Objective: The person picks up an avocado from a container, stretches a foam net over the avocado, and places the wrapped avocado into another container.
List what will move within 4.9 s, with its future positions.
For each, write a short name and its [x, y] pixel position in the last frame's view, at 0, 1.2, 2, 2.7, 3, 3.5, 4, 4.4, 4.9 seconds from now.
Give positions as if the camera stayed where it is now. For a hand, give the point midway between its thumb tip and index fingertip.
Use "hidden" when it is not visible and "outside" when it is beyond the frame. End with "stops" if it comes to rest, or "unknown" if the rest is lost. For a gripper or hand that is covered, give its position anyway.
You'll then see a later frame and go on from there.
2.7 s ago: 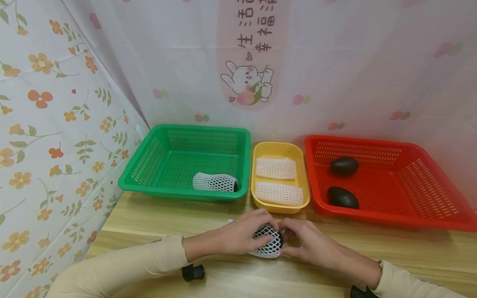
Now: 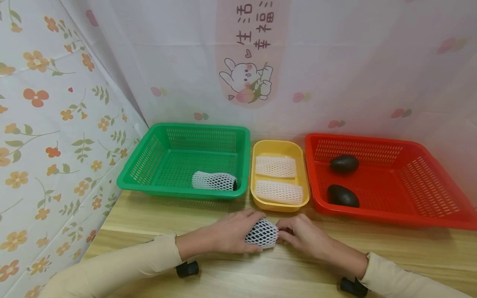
avocado wrapped in white foam net: [260, 233] [257, 236] [254, 238] [250, 233] [243, 229] [235, 213] [223, 186] [216, 167] [214, 162]
left hand: [267, 233] [265, 237] [262, 239] [257, 234] [250, 230] [244, 216] [232, 189] [222, 169] [220, 164]
right hand: [276, 237] [289, 233] [322, 206] [327, 212] stops

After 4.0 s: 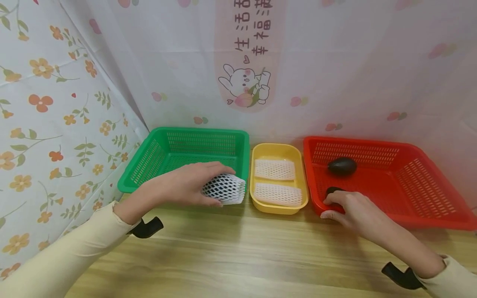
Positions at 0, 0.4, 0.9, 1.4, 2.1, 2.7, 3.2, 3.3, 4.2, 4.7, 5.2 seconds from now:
avocado wrapped in white foam net: [223, 188] [218, 168] [219, 162] [218, 163] [218, 158] [220, 155] [220, 158] [220, 159] [222, 166] stops
left hand: [231, 190] [221, 172] [220, 167] [221, 164] [222, 159] [225, 157] [226, 160] [226, 160] [227, 165] stops

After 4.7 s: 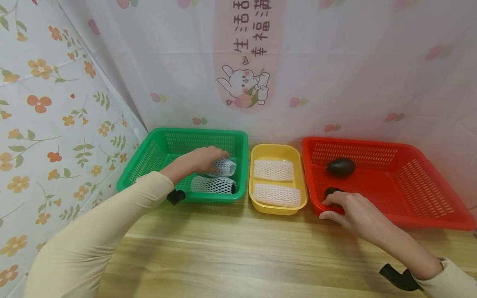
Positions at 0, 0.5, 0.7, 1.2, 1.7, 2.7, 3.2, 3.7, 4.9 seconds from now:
left hand: [226, 167] [226, 166] [227, 166] [233, 164] [250, 170] [267, 208] stops
right hand: [325, 214] [325, 214] [325, 214] [325, 215] [325, 215] [325, 215] [325, 215] [334, 206] [344, 196]

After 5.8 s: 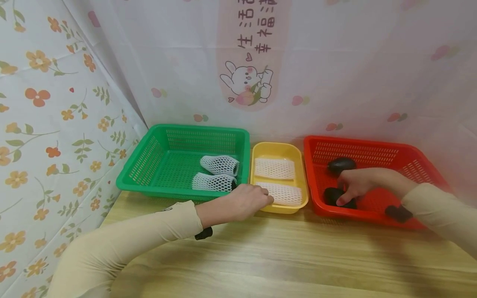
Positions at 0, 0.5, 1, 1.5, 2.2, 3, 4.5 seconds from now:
dark avocado: [339, 198] [338, 199] [341, 194] [345, 189] [342, 182] [336, 182] [300, 224]
right hand: [343, 202] [345, 203] [344, 191] [348, 190] [345, 188] [335, 189] [303, 229]

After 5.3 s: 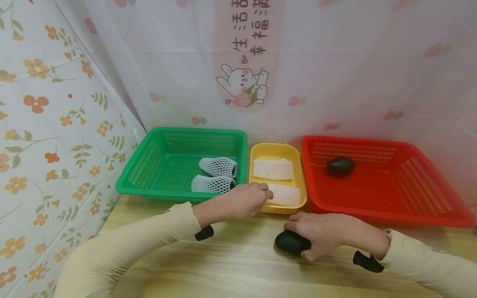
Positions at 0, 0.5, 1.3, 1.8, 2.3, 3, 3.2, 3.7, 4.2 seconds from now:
white foam net: [281, 195] [281, 195] [281, 194] [282, 195] [284, 191] [277, 182] [277, 183] [265, 203] [258, 237]
left hand: [269, 202] [273, 199] [272, 193] [273, 190] [272, 186] [263, 182] [261, 182] [249, 199] [238, 223]

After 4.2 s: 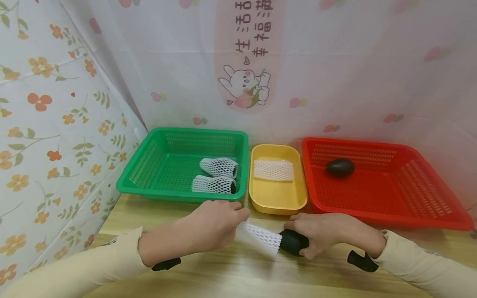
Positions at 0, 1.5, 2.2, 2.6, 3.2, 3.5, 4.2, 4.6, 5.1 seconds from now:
white foam net: [259, 238] [236, 228] [229, 217] [226, 216] [236, 223] [250, 229] stops
left hand: [239, 224] [259, 234] [253, 226] [248, 226] [254, 235] [260, 239] [264, 243] [267, 244] [270, 246]
right hand: [297, 246] [298, 246] [298, 246] [297, 246] [298, 246] [299, 245] [292, 246] [284, 244] [280, 240]

